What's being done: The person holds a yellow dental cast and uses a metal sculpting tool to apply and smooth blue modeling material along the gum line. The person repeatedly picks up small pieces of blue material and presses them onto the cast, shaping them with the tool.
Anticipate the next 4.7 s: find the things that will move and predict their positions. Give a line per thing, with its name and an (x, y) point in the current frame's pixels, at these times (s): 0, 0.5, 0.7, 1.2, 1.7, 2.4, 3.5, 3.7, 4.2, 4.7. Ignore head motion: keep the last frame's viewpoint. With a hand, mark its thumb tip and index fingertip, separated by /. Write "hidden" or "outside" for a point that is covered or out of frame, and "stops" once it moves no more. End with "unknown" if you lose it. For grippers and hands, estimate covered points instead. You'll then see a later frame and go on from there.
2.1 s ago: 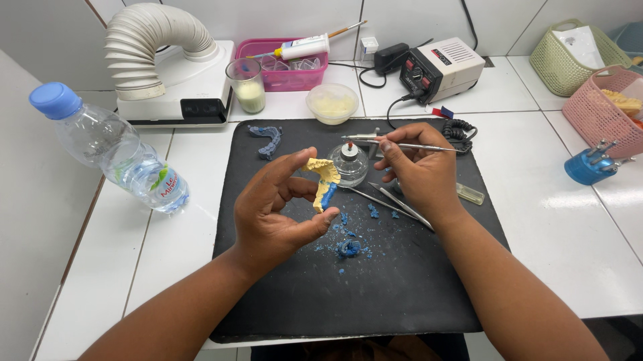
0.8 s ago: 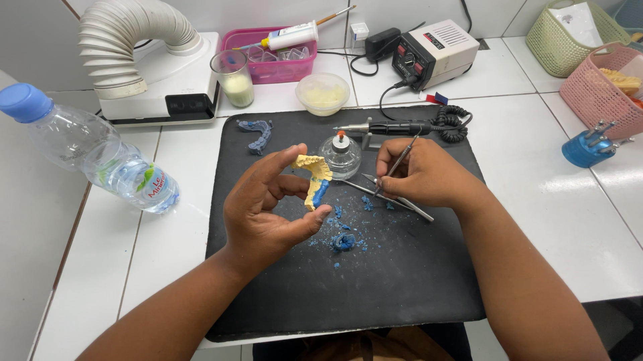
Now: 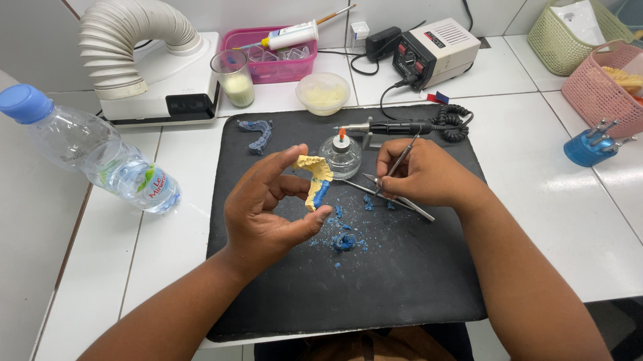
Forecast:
yellow dental cast with blue wax: (318, 180) (316, 181) (316, 182) (318, 183) (320, 183) (319, 184) (317, 178) (324, 182) (330, 219) (334, 225)
metal sculpting tool: (398, 162) (407, 153) (409, 157) (396, 168) (391, 168) (400, 158) (409, 136) (441, 164) (447, 212) (448, 217)
left hand: (330, 213)/(299, 147) (328, 215)/(297, 149) (328, 216)/(296, 150) (329, 216)/(300, 152) (330, 216)/(301, 151) (330, 217)/(301, 152) (329, 210)/(302, 154) (328, 219)/(301, 149) (326, 249)/(329, 182) (330, 251)/(331, 196)
right hand: (379, 184)/(385, 179) (385, 170)/(388, 162) (386, 173)/(390, 164) (375, 190)/(378, 180) (372, 194)/(374, 185) (374, 175)/(378, 166) (381, 133)/(385, 127) (416, 165)/(422, 145) (407, 222)/(416, 207) (403, 231)/(409, 213)

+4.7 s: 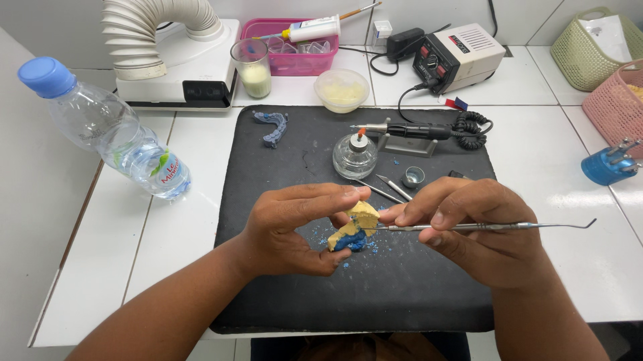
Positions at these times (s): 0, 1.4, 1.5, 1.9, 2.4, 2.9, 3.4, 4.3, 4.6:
yellow dental cast with blue wax: (357, 226) (358, 227) (358, 227) (359, 228) (360, 229) (361, 230) (345, 206) (343, 175) (341, 171)
metal sculpting tool: (480, 227) (479, 232) (479, 232) (480, 232) (481, 235) (483, 229) (482, 184) (419, 141) (417, 143)
left hand: (348, 252)/(357, 196) (351, 252)/(360, 199) (352, 252)/(361, 199) (351, 254)/(361, 201) (351, 253)/(363, 201) (356, 259)/(360, 204) (363, 245)/(325, 191) (339, 204)/(316, 147) (336, 200)/(316, 134)
right hand: (429, 237)/(439, 220) (426, 244)/(431, 232) (425, 244)/(432, 234) (428, 245)/(435, 232) (431, 249)/(436, 237) (435, 242)/(446, 224) (457, 181)/(463, 164) (396, 137)/(401, 133) (391, 139)/(394, 136)

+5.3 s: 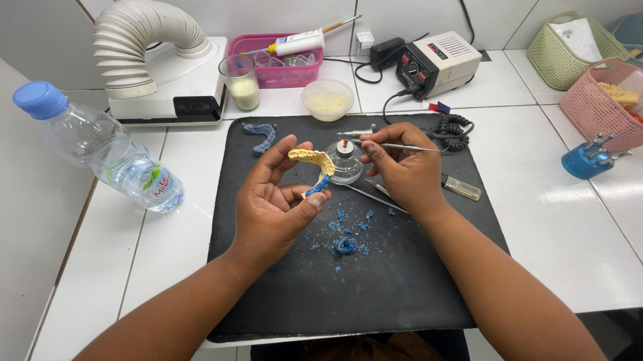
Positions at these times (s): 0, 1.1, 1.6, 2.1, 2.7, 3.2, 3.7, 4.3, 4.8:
yellow dental cast with blue wax: (320, 170) (315, 170) (316, 172) (315, 170) (324, 173) (323, 183) (327, 200) (329, 201) (330, 189)
metal sculpting tool: (394, 145) (392, 180) (391, 179) (413, 158) (395, 142) (440, 164) (435, 204) (431, 216) (441, 221)
left hand: (317, 196)/(293, 140) (314, 194)/(290, 139) (316, 197)/(291, 140) (315, 196)/(289, 138) (319, 205)/(299, 140) (326, 216)/(312, 167) (329, 229)/(324, 186) (332, 230)/(330, 189) (308, 199)/(321, 169)
right hand: (367, 143)/(371, 140) (370, 203)/(378, 199) (371, 201)/(380, 197) (382, 172)/(390, 164) (373, 139)/(380, 135) (421, 162)/(434, 152) (394, 202)/(412, 192) (386, 218)/(401, 207) (406, 219)/(429, 203)

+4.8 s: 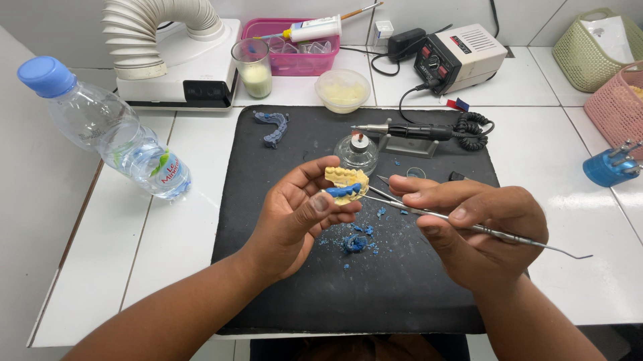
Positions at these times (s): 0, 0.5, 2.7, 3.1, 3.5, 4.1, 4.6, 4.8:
yellow dental cast with blue wax: (348, 186) (353, 218) (353, 219) (352, 219) (352, 219) (350, 211) (357, 221) (356, 219)
metal sculpting tool: (470, 227) (457, 223) (457, 224) (461, 224) (459, 225) (433, 137) (409, 135) (412, 134)
left hand: (326, 194)/(338, 163) (333, 190)/(354, 210) (334, 194)/(354, 210) (331, 193)/(353, 209) (334, 194)/(355, 210) (329, 186)/(356, 206) (338, 197)/(362, 211) (337, 195)/(361, 211)
right hand: (431, 222)/(458, 207) (413, 221)/(436, 208) (411, 224)/(431, 214) (414, 222)/(436, 212) (411, 223)/(431, 213) (404, 132)/(419, 130) (379, 130)/(392, 130) (383, 129)/(398, 129)

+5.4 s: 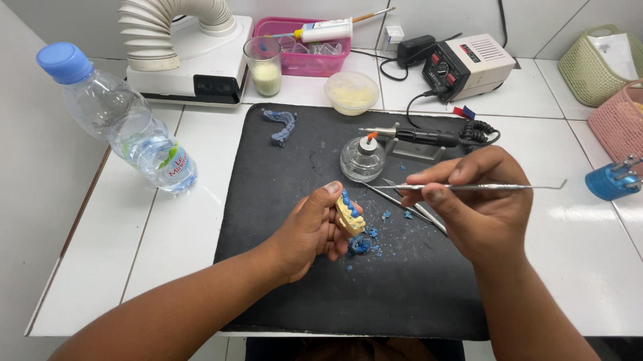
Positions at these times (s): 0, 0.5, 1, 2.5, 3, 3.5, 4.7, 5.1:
yellow dental cast with blue wax: (350, 214) (350, 227) (352, 228) (357, 228) (349, 200) (356, 175) (344, 169) (347, 171)
metal sculpting tool: (467, 187) (459, 219) (458, 221) (467, 213) (481, 172) (428, 147) (444, 170) (441, 171)
left hand: (334, 182)/(357, 215) (340, 190)/(356, 227) (342, 192)/(357, 229) (345, 199)/(362, 222) (325, 190)/(349, 183) (343, 193)/(334, 147) (336, 191)/(321, 144) (338, 192)/(325, 146)
right hand: (435, 186)/(456, 178) (418, 217)/(440, 207) (416, 219)/(438, 212) (427, 210)/(450, 202) (446, 165)/(462, 159) (403, 141)/(408, 134) (422, 183)/(432, 180) (423, 189)/(429, 185)

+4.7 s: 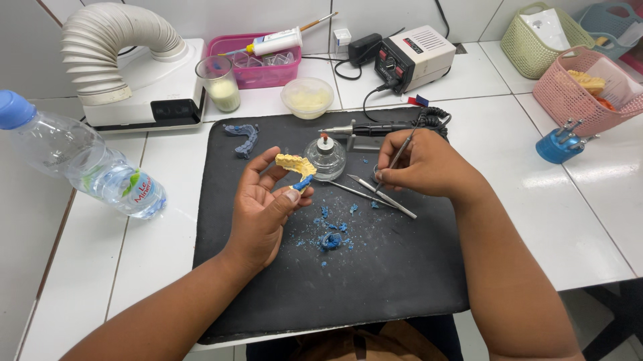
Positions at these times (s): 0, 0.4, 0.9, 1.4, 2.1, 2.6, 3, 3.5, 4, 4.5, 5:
yellow dental cast with blue wax: (300, 170) (304, 172) (305, 172) (304, 172) (320, 184) (321, 190) (307, 178) (311, 207) (307, 215) stops
metal sculpting tool: (396, 160) (394, 162) (394, 163) (398, 160) (379, 130) (378, 130) (399, 140) (405, 200) (409, 210) stops
left hand: (295, 192)/(277, 150) (297, 193)/(281, 151) (299, 194)/(283, 151) (297, 194)/(283, 152) (312, 207)/(302, 160) (320, 222)/(299, 172) (303, 203)/(285, 160) (272, 215)/(310, 175) (262, 229)/(308, 178) (264, 235)/(308, 181) (263, 235)/(310, 183)
right hand: (378, 174)/(386, 171) (380, 180)/(384, 176) (383, 182)/(386, 178) (379, 175)/(386, 170) (357, 127)/(363, 127) (358, 127)/(363, 126) (383, 137)/(389, 132) (391, 202)/(398, 193) (385, 215)/(398, 202) (386, 213)/(403, 204) (385, 214)/(404, 206)

